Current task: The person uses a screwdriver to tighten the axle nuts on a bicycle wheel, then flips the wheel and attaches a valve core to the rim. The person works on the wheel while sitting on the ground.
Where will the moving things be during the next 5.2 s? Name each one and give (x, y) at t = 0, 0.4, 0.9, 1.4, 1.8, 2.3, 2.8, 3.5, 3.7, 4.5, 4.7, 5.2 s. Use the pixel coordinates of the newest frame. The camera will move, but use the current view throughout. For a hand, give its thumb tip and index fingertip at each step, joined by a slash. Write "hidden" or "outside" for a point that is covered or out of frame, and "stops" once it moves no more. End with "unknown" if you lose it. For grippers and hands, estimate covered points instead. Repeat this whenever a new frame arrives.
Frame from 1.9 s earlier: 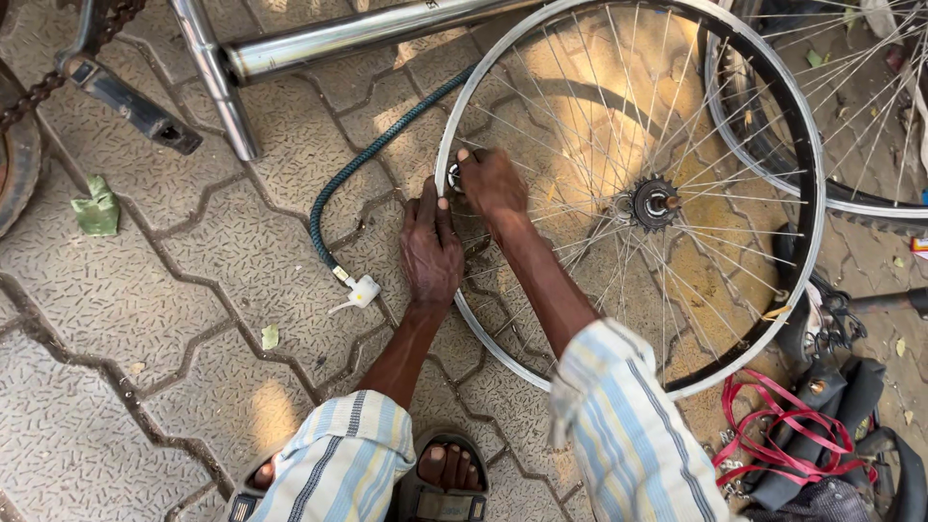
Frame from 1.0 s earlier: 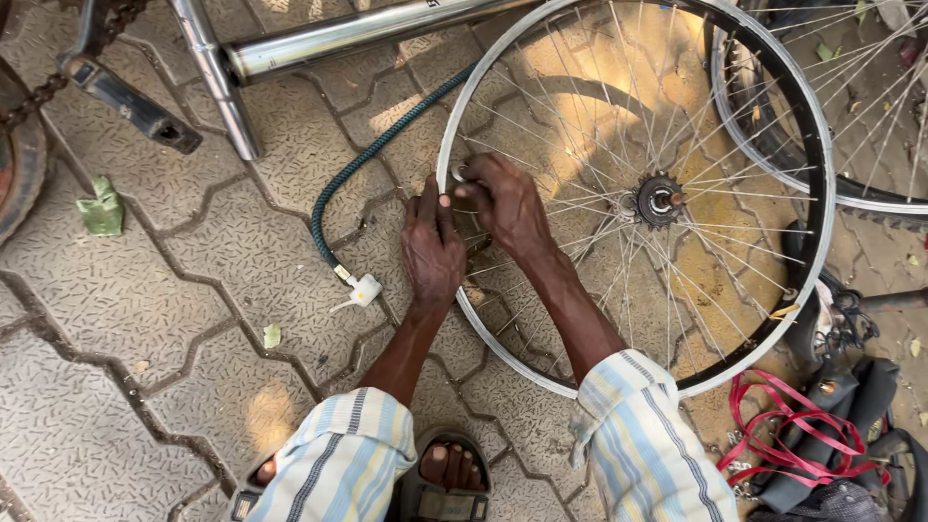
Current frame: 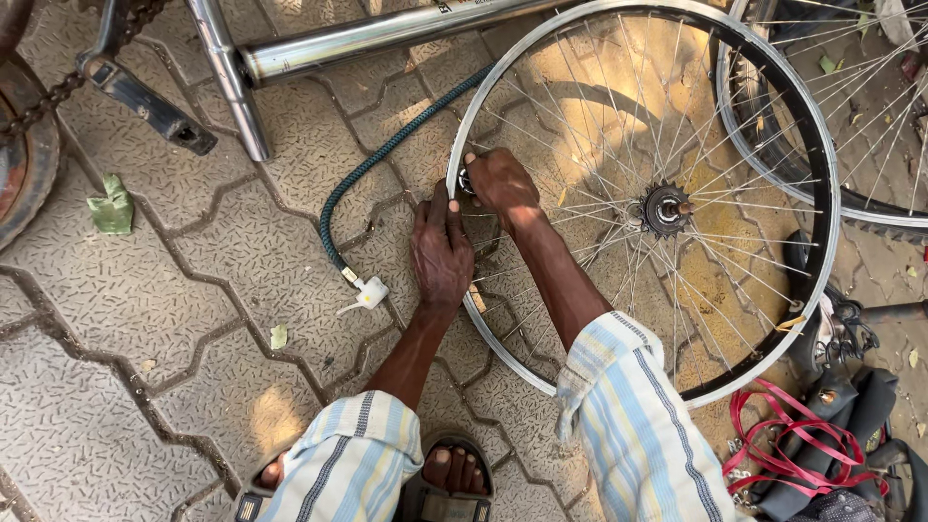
silver-rimmed bicycle wheel without tire: (647, 204) (651, 212) (653, 213) (651, 211) (651, 206) (650, 213) (651, 214) (646, 210) (648, 216) (651, 223) (653, 221) (661, 221)
small round metal spoke wrench: (467, 180) (479, 175) (484, 177) (479, 176) (478, 178) (479, 179) (485, 174) (482, 179) (492, 174) (512, 180) (513, 180) (533, 160)
left hand: (452, 193)/(443, 168) (458, 189)/(455, 164) (460, 194)/(453, 167) (460, 192)/(454, 164) (462, 188)/(457, 159) (458, 191)/(451, 164) (461, 192)/(454, 163) (467, 191)/(466, 180) (478, 190)/(475, 169) (488, 192)/(477, 173) (488, 190)/(479, 171) (515, 171)/(513, 149)
right hand: (463, 156)/(471, 182) (495, 164)/(485, 167) (487, 191)/(491, 166) (479, 180)/(481, 161) (481, 151)/(478, 164) (484, 165)/(483, 172) (482, 191)/(493, 170) (481, 196)/(483, 159) (497, 185)/(505, 163) (528, 178)/(522, 158) (508, 196)/(521, 165) (542, 154)/(529, 147)

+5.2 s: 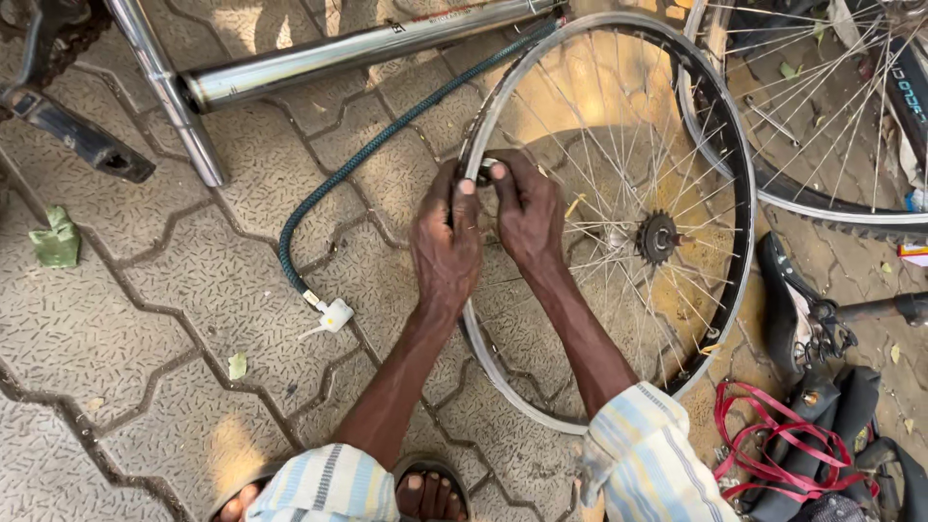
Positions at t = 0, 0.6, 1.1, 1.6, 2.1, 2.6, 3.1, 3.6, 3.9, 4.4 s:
small round metal spoke wrench: (487, 170) (473, 178) (477, 178) (507, 177) (483, 164) (479, 163) (480, 168) (479, 160) (479, 162) (477, 170)
left hand: (463, 181)/(464, 160) (450, 188)/(447, 162) (461, 186)/(451, 158) (458, 218)/(442, 187) (454, 220)/(436, 188) (455, 219)/(440, 184) (452, 218)/(438, 188) (449, 220)/(440, 190) (451, 217)/(443, 187) (446, 221)/(430, 189)
right hand: (495, 163)/(483, 157) (476, 154)/(470, 182) (483, 178)/(491, 172) (505, 183)/(511, 156) (475, 182)/(492, 144) (477, 141)/(481, 160) (478, 140)/(478, 172) (474, 159)/(484, 164) (482, 164)/(494, 162) (485, 172)/(487, 167)

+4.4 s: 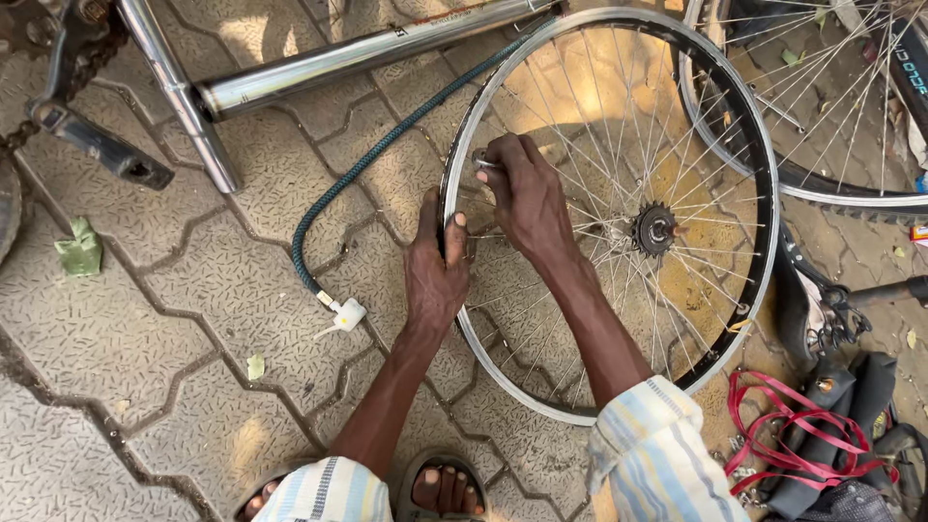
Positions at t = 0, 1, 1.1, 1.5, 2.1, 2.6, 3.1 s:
small round metal spoke wrench: (484, 164) (479, 174) (476, 178) (480, 180) (481, 175) (479, 172) (511, 160)
left hand: (455, 215)/(439, 185) (441, 191)/(450, 177) (441, 191)/(450, 181) (446, 191)/(457, 185) (456, 177)/(461, 169) (457, 170)/(462, 162) (458, 188)/(462, 176)
right hand: (493, 166)/(494, 160) (475, 183)/(477, 163) (474, 187)/(477, 169) (492, 163)/(488, 158) (490, 148)/(486, 152) (494, 173)/(491, 172) (512, 173)/(520, 141)

